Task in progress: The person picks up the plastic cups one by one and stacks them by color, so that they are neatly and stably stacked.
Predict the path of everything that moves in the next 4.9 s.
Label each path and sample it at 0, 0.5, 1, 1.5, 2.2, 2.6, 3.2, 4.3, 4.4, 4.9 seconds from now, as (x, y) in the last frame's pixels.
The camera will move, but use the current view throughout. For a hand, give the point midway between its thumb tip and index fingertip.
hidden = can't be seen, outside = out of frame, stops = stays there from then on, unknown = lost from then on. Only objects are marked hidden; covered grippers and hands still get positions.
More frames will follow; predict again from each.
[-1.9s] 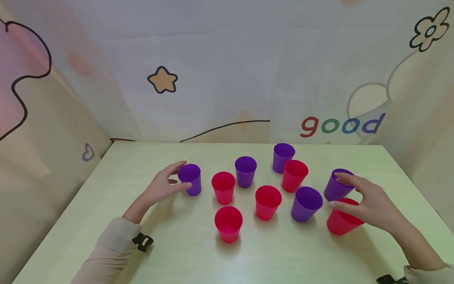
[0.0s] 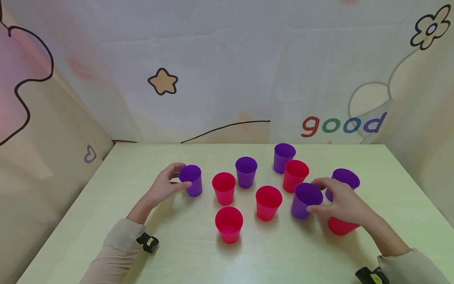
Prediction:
purple plastic cup: (306, 200) (308, 194) (307, 187) (298, 178) (283, 164) (270, 158) (248, 156) (219, 157) (216, 157) (206, 157)
right hand: (305, 193) (308, 186) (306, 177) (297, 166) (282, 152) (271, 148) (250, 148) (223, 149) (221, 150) (209, 150)

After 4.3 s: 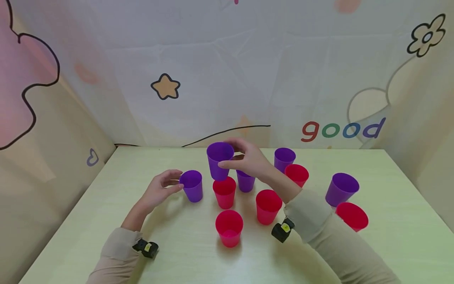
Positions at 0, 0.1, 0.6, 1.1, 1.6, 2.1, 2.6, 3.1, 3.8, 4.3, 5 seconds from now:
purple plastic cup: (220, 160) (217, 160) (207, 160) (199, 161) (193, 165) (191, 168) (190, 172) (191, 175) stops
right hand: (224, 152) (221, 153) (210, 153) (203, 155) (197, 158) (196, 162) (195, 168) (196, 172) (197, 172) (207, 166) (227, 162)

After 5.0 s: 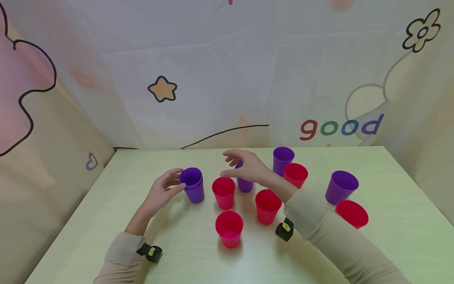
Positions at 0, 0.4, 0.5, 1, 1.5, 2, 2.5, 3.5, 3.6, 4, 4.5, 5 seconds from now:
purple plastic cup: (245, 181) (245, 181) (245, 181) (245, 181) (245, 181) (246, 175) (246, 174) (249, 170) (249, 168) (250, 165) (250, 161) (246, 159)
right hand: (225, 162) (238, 161) (241, 161) (248, 165) (250, 165) (249, 167) (248, 168) (250, 163) (250, 162) (251, 158) (252, 154) (249, 150)

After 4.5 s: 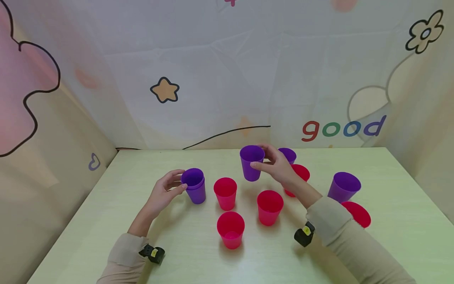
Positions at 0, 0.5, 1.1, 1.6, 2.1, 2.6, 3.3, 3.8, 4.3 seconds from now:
purple plastic cup: (252, 163) (248, 159) (237, 158) (225, 158) (216, 159) (208, 159) (198, 159) (195, 163) (191, 166)
right hand: (254, 154) (251, 151) (240, 149) (229, 149) (220, 150) (212, 149) (203, 151) (200, 155) (197, 160)

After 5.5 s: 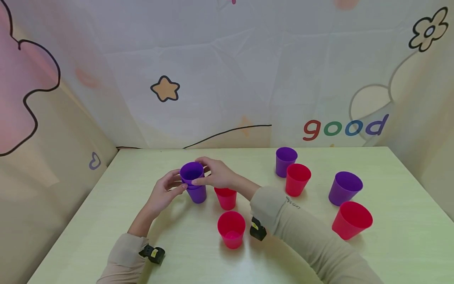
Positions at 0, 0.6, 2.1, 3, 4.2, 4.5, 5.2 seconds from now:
right hand: (198, 170) (203, 164) (244, 161) (280, 161) (334, 162) (340, 164) (346, 173)

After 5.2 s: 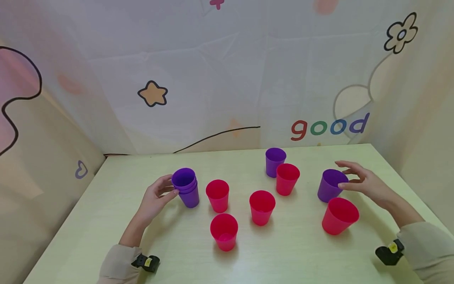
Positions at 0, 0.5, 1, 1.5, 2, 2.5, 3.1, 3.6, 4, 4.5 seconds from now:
purple plastic cup: (332, 185) (333, 186) (334, 184) (335, 183) (336, 180) (337, 175) (336, 166) (330, 162) (320, 160) (302, 158)
right hand: (332, 171) (331, 176) (330, 175) (333, 172) (334, 170) (336, 166) (336, 157) (331, 153) (321, 150) (302, 149)

